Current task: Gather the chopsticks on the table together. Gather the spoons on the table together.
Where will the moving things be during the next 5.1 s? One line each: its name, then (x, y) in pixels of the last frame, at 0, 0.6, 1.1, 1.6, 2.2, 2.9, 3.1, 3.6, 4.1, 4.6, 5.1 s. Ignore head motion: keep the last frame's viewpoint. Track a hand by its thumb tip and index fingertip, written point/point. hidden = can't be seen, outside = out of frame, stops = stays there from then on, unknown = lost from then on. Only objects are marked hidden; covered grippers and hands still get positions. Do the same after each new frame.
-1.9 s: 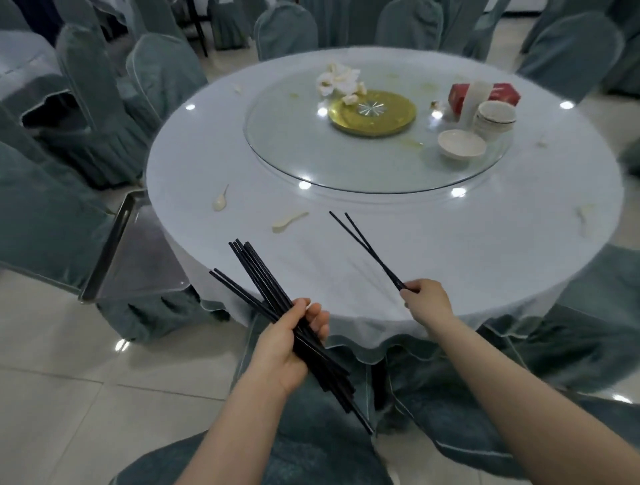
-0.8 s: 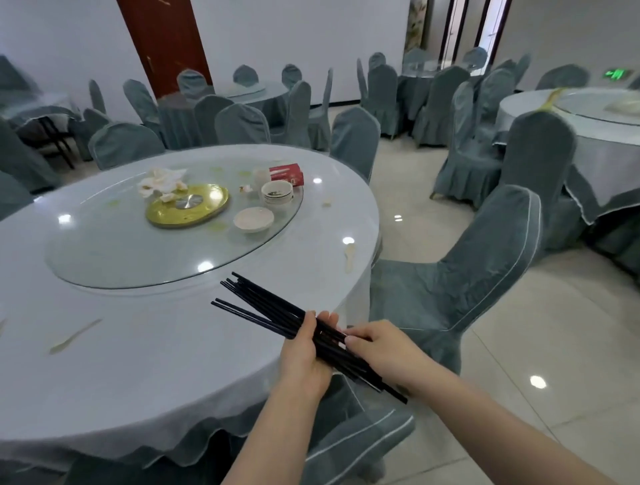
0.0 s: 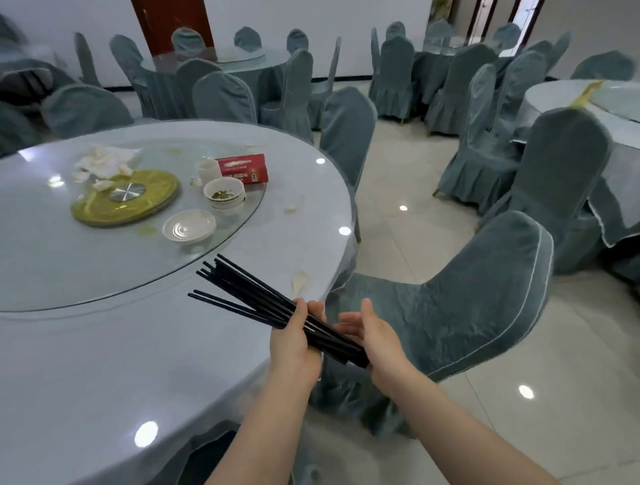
bundle of black chopsticks: (280, 311) (266, 298) (217, 286) (189, 276) (152, 261) stops
white soup spoon: (299, 284) (299, 284) (299, 284) (299, 284) (299, 284) (299, 284) (299, 284) (299, 284) (297, 291) (280, 241) (234, 245)
left hand: (307, 303)/(307, 304) (302, 280)/(301, 280) (196, 267)/(204, 261) (199, 302)/(161, 307) (194, 340)/(121, 359) (193, 340)/(120, 357) (193, 337)/(121, 355) (202, 320)/(171, 315) (253, 295)/(247, 292) (272, 256)/(277, 257) (230, 261)/(238, 258)
right hand: (362, 299)/(336, 321) (336, 309)/(334, 306) (272, 269)/(274, 267) (233, 270)/(239, 265) (191, 257)/(192, 257) (188, 267)/(183, 245) (189, 263)/(183, 245) (260, 260)/(254, 256) (298, 276)/(301, 273) (284, 228)/(289, 235) (294, 214)/(289, 213)

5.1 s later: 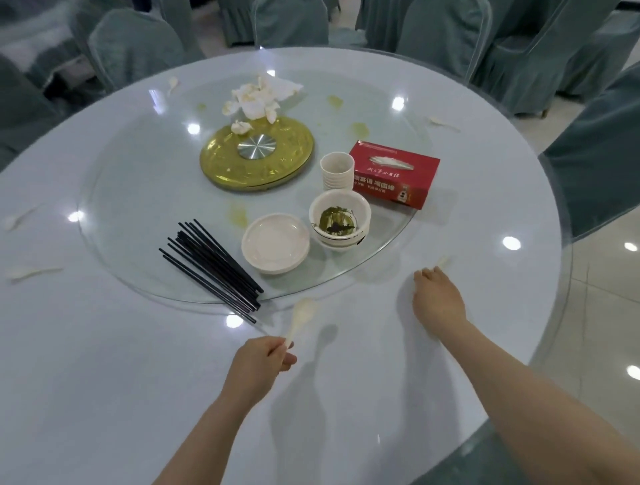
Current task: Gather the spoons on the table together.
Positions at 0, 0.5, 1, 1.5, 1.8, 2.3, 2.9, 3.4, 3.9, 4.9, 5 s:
white soup spoon: (299, 320) (191, 350) outside outside outside hidden outside outside outside outside outside
white soup spoon: (436, 268) (300, 363) outside outside outside hidden hidden hidden hidden hidden hidden
left hand: (279, 346)/(293, 346) (172, 398)/(188, 394) outside outside outside unknown
right hand: (426, 291)/(420, 281) (318, 313)/(330, 320) outside outside outside outside outside outside outside outside outside

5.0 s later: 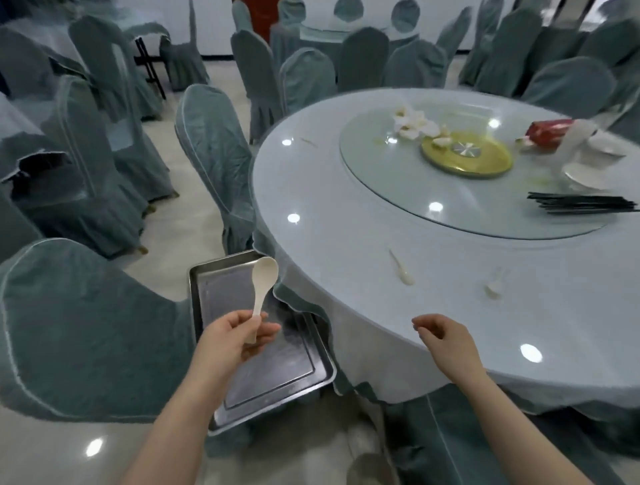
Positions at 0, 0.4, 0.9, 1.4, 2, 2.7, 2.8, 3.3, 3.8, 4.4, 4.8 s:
white soup spoon: (262, 286) (293, 245) (334, 226) (378, 224) (391, 233) (336, 209) (316, 208) (30, 291) outside outside outside
white soup spoon: (495, 286) (495, 286) (495, 286) (495, 286) (497, 288) (425, 257) (401, 255) (175, 306) outside outside hidden
left hand: (256, 317)/(265, 316) (293, 268)/(300, 268) (334, 245)/(340, 247) (378, 243)/(381, 245) (389, 253)/(393, 255) (334, 232)/(339, 234) (312, 233)/(319, 235) (26, 333)/(41, 333) outside outside outside
right hand: (422, 330)/(410, 324) (422, 286)/(403, 269) (411, 275)/(411, 264) (511, 280)/(494, 263) (497, 285)/(477, 276) (421, 257)/(425, 257) (395, 255)/(399, 254) (167, 288)/(167, 290) outside outside outside

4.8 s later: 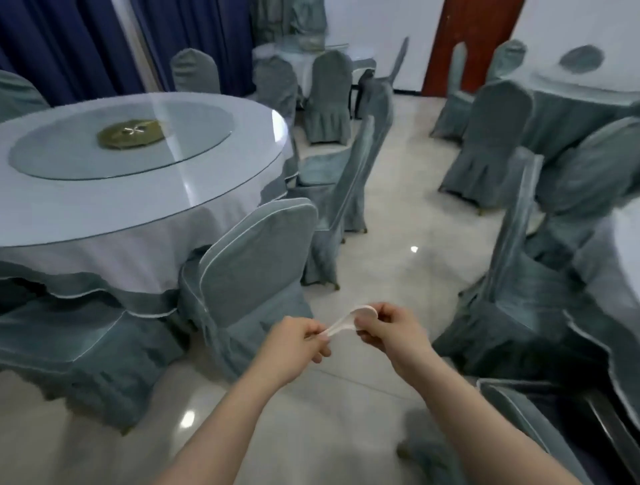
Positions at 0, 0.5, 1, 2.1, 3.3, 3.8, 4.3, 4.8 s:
white soup spoon: (349, 321) (455, 187) (519, 123) outside (600, 31) (567, 43) (576, 49) (626, 49)
white soup spoon: outside outside outside outside (616, 39) (574, 44) hidden hidden
left hand: (326, 338)/(336, 341) (437, 196)/(442, 198) (500, 130)/(504, 130) outside (586, 41)/(588, 46) (564, 47)/(561, 54) (567, 50)/(569, 53) (615, 53)/(618, 56)
right hand: (357, 322)/(355, 317) (515, 227)/(510, 223) (557, 179)/(555, 176) outside (610, 43)/(609, 43) (568, 48)/(575, 44) (579, 52)/(580, 50) outside

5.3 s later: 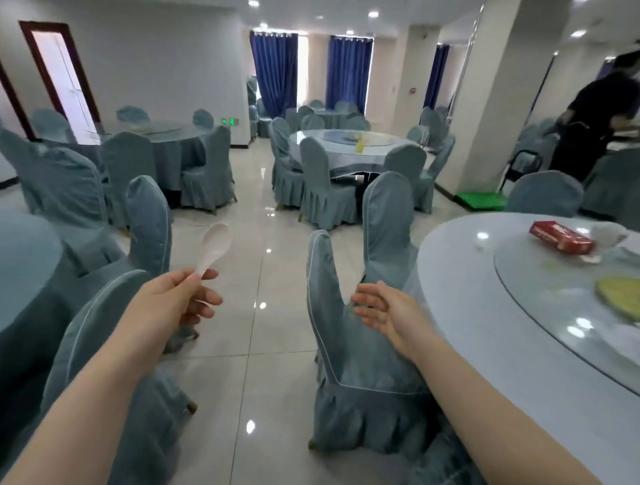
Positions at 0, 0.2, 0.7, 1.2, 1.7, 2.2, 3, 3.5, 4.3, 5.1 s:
white soup spoon: (211, 250) (224, 211) (266, 171) (299, 156) (351, 154) (407, 159) (424, 168) (402, 147) (394, 146) (440, 147)
white soup spoon: hidden hidden (474, 243) (474, 243) (474, 243) (474, 243) (455, 225) (416, 173) (408, 159) (440, 150)
left hand: (195, 273)/(213, 276) (214, 226)/(227, 230) (257, 180)/(265, 182) (293, 162)/(299, 165) (345, 158)/(348, 161) (402, 161)/(403, 165) (417, 170)/(419, 172) (397, 151)/(397, 153) (389, 148)/(390, 150) (437, 147)/(434, 150)
right hand: (374, 285)/(357, 291) (346, 259)/(337, 263) (347, 231)/(343, 232) (353, 207)/(350, 206) (384, 206)/(383, 204) (439, 221)/(440, 222) (453, 222)/(455, 226) (412, 175)/(414, 173) (402, 162)/(416, 157) (442, 150)/(445, 150)

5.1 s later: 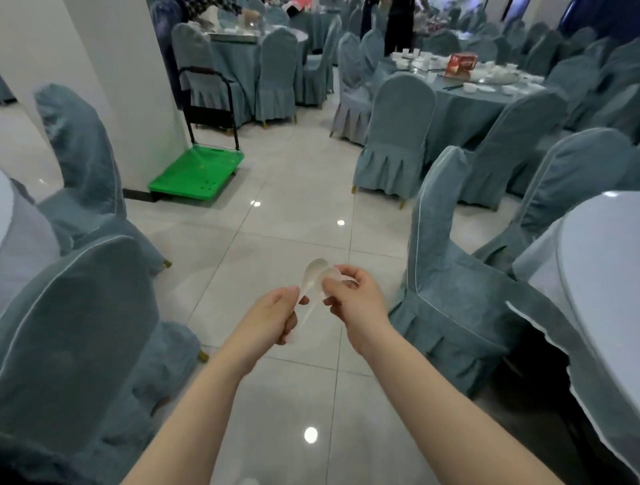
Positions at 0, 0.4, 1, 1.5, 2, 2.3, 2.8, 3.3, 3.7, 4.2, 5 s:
white soup spoon: (311, 277) (333, 193) (354, 126) (421, 101) (495, 94) (545, 106) (625, 108) outside outside outside outside
left hand: (295, 285)/(302, 309) (319, 196)/(320, 208) (342, 127)/(348, 127) (411, 98)/(414, 100) (482, 80)/(490, 79) (528, 75)/(534, 74) (605, 78)/(611, 77) outside outside outside outside
right hand: (326, 283)/(331, 272) (337, 194)/(338, 194) (355, 131)/(354, 133) (421, 103)/(416, 105) (494, 93)/(491, 94) (546, 105)/(544, 104) (626, 108)/(625, 107) outside outside outside outside

